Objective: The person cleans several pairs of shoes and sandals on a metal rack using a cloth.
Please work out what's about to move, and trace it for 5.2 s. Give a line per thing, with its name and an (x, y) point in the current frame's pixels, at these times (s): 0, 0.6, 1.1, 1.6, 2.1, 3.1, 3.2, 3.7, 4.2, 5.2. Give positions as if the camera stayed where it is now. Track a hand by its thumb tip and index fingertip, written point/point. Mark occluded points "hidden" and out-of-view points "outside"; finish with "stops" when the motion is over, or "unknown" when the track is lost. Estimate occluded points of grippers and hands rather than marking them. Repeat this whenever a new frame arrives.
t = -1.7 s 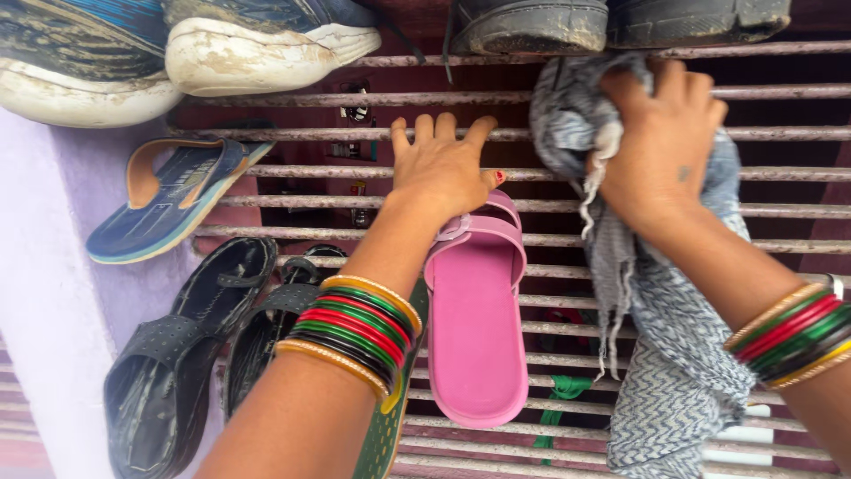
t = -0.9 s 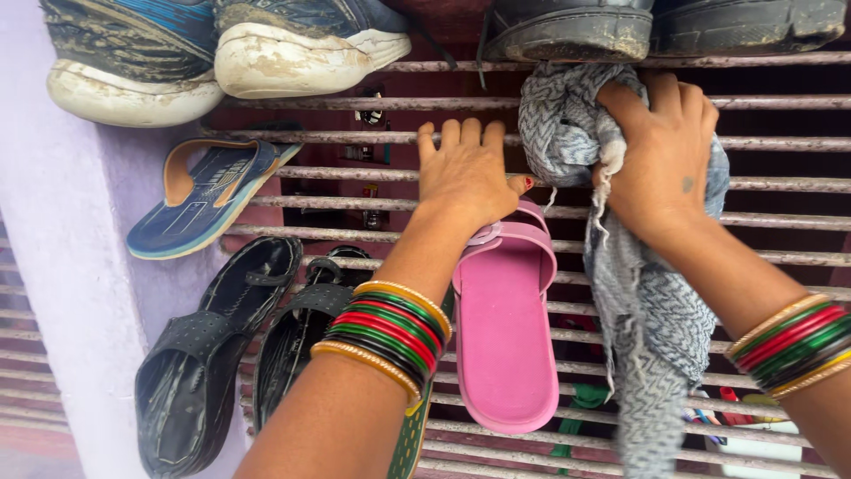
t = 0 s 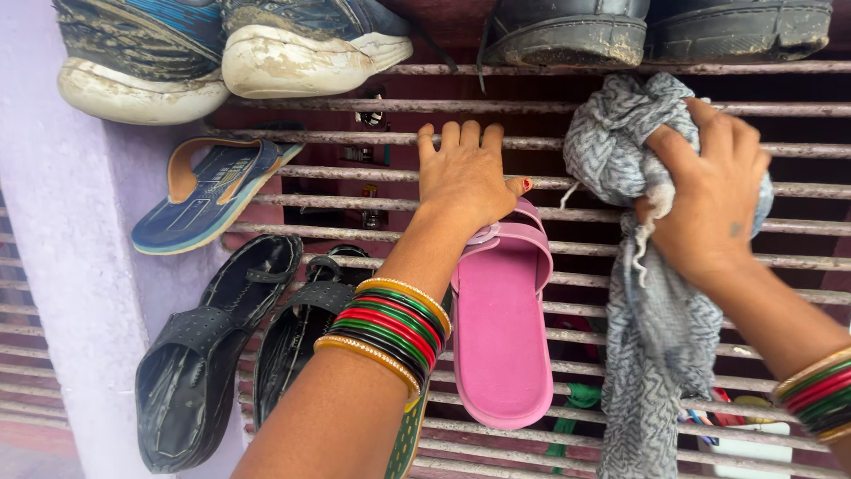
grey and white patterned cloth: (641, 259) (642, 274) (674, 277) (628, 348) (758, 270) (659, 254) (654, 253) (609, 242) (588, 241) (485, 193)
left hand: (523, 184)/(493, 126) (528, 185)/(501, 128) (557, 206)/(520, 138) (564, 196)/(531, 134) (563, 199)/(530, 139) (541, 190)/(531, 126) (540, 187)/(525, 119) (502, 176)/(501, 132) (460, 187)/(448, 122) (410, 188)/(391, 132)
right hand: (642, 203)/(639, 145) (650, 246)/(628, 203) (683, 246)/(686, 208) (615, 311)/(577, 288) (773, 227)/(802, 190) (654, 183)/(650, 123) (638, 177)/(634, 118) (594, 164)/(568, 109) (577, 158)/(568, 111) (465, 144)/(437, 93)

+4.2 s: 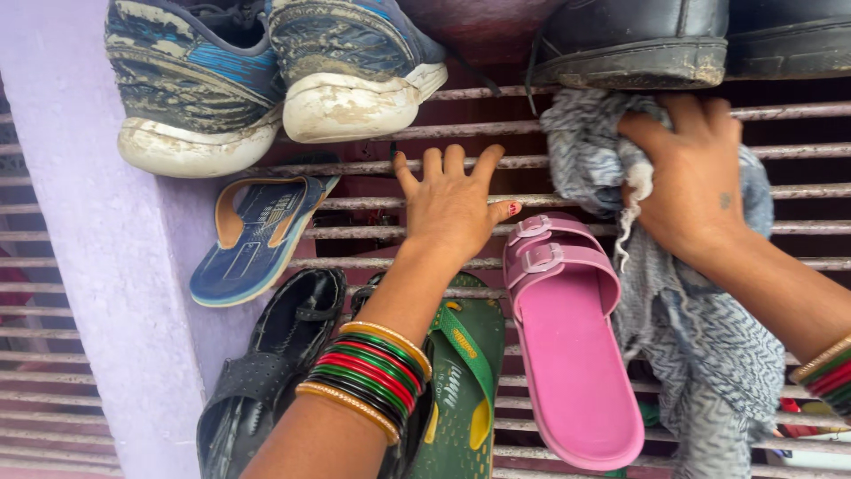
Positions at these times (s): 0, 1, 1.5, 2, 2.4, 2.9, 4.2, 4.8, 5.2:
grey and white patterned cloth: (652, 259) (542, 216) (494, 208) (506, 195) (433, 207) (513, 203) (540, 201) (587, 210) (588, 229)
left hand: (510, 210)/(495, 146) (458, 213)/(436, 159) (457, 213)/(420, 167) (429, 209)/(387, 147) (409, 214)/(372, 173) (428, 212)/(371, 165) (430, 211)/(375, 163) (461, 211)/(389, 150) (494, 201)/(461, 152)
right hand: (632, 176)/(623, 130) (516, 169)/(489, 120) (449, 166)/(411, 114) (501, 169)/(473, 124) (418, 183)/(386, 157) (513, 185)/(488, 132) (548, 194)/(519, 142) (590, 200)/(588, 137) (578, 200)/(550, 144)

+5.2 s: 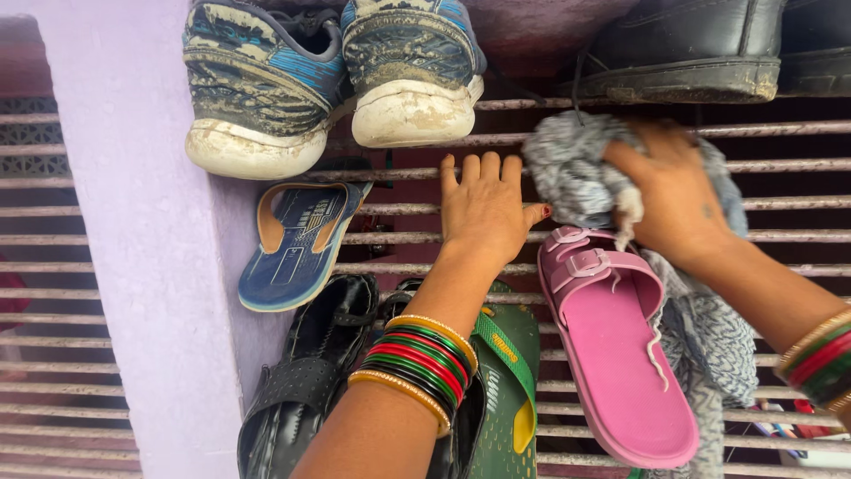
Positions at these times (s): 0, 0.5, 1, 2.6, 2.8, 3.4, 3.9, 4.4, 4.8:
grey and white patterned cloth: (638, 239) (714, 283) (714, 277) outside (849, 316) (809, 350) (800, 330) (804, 292) (781, 300)
left hand: (545, 212)/(510, 165) (567, 220)/(523, 171) (610, 214)/(572, 171) (711, 240)/(654, 177) (716, 238)/(652, 175) (709, 234)/(657, 167) (670, 229)/(650, 168) (696, 238)/(647, 175) (663, 228)/(640, 183)
right hand: (626, 212)/(601, 159) (722, 207)/(735, 153) (703, 216)/(692, 163) outside outside (810, 320)/(816, 277) (779, 271)/(790, 223) (779, 186)/(768, 151) (758, 214)/(738, 174)

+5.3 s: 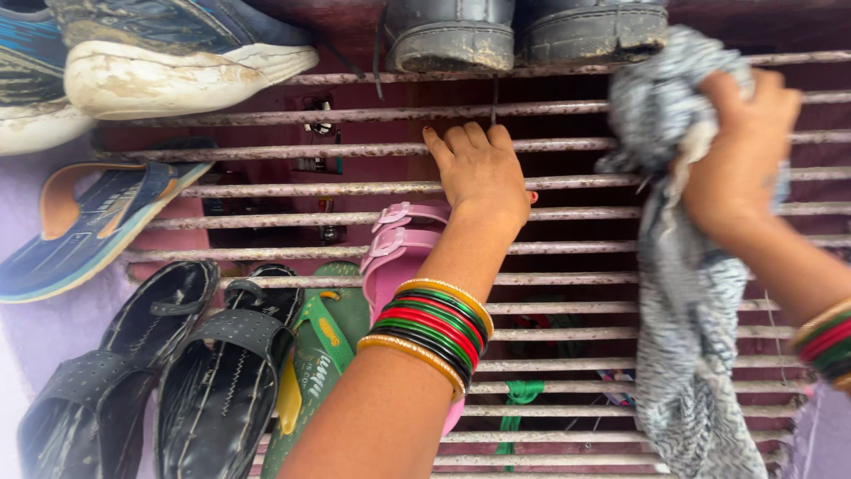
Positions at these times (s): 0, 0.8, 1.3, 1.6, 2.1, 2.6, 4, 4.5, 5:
grey and white patterned cloth: (678, 239) (689, 249) (585, 285) (645, 266) (641, 293) (645, 298) (596, 331) (580, 347) (568, 346)
left hand: (531, 197)/(483, 133) (520, 203)/(504, 136) (535, 186)/(517, 125) (519, 203)/(510, 136) (520, 198)/(504, 129) (518, 201)/(509, 121) (514, 206)/(510, 117) (517, 207)/(514, 117) (558, 207)/(526, 125)
right hand: (697, 142)/(695, 101) (726, 159)/(716, 123) (559, 191)/(549, 147) (657, 181)/(640, 142) (640, 203)/(632, 159) (650, 259)/(651, 216) (608, 333)/(608, 265) (595, 347)/(584, 293) (579, 332)/(577, 280)

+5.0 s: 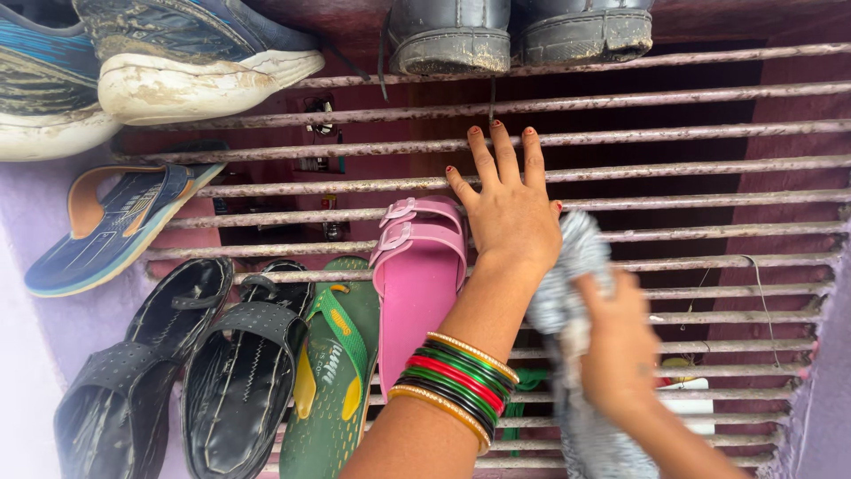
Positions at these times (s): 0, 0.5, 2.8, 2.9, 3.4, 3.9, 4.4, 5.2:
grey and white patterned cloth: (569, 339) (576, 359) (755, 223) (719, 228) (615, 238) (637, 232) (530, 240) (419, 224)
left hand: (557, 206)/(525, 128) (532, 244)/(527, 148) (547, 244)/(522, 162) (549, 244)/(523, 163) (548, 251)/(524, 158) (496, 208)/(482, 167) (450, 196)/(427, 176) (393, 196)/(383, 151)
right hand: (580, 326)/(577, 276) (603, 346)/(577, 294) (744, 154)/(766, 96) (705, 161)/(723, 103) (625, 177)/(619, 123) (636, 170)/(649, 104) (507, 163)/(501, 103) (371, 136)/(349, 92)

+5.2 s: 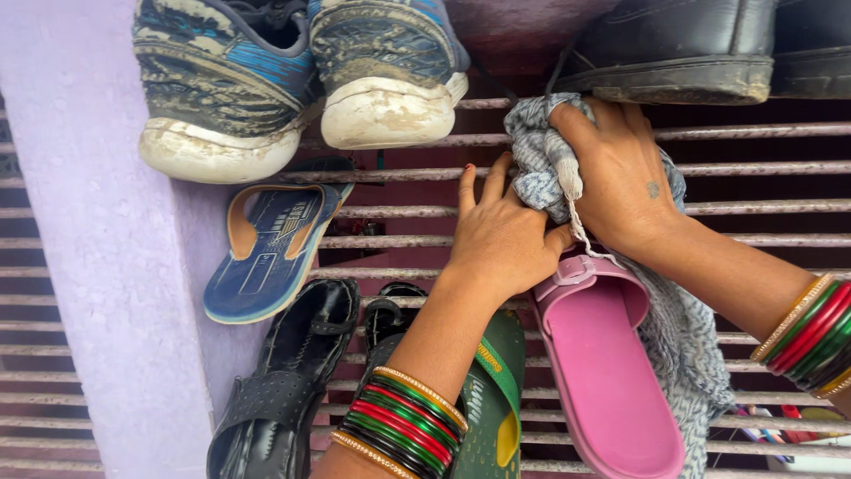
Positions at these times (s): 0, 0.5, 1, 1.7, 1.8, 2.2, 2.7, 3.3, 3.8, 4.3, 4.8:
grey and white patterned cloth: (618, 259) (601, 232) (549, 216) (518, 208) (489, 208) (457, 217) (458, 221) (444, 249) (486, 257) (505, 252) (579, 229)
left hand: (581, 226)/(557, 177) (550, 238)/(524, 209) (527, 267)/(510, 193) (473, 294)/(460, 227) (470, 296)/(462, 216) (474, 291)/(453, 226) (438, 292)/(425, 218) (429, 294)/(398, 228) (418, 288)/(396, 227) (437, 288)/(420, 223) (430, 283)/(427, 201)
right hand: (562, 162)/(550, 115) (550, 175)/(523, 125) (499, 165)/(476, 123) (492, 165)/(461, 124) (466, 166)/(438, 127) (409, 189)/(383, 147) (414, 186)/(388, 149) (317, 195)/(283, 162) (436, 200)/(396, 171) (451, 181)/(432, 146) (588, 180)/(558, 123)

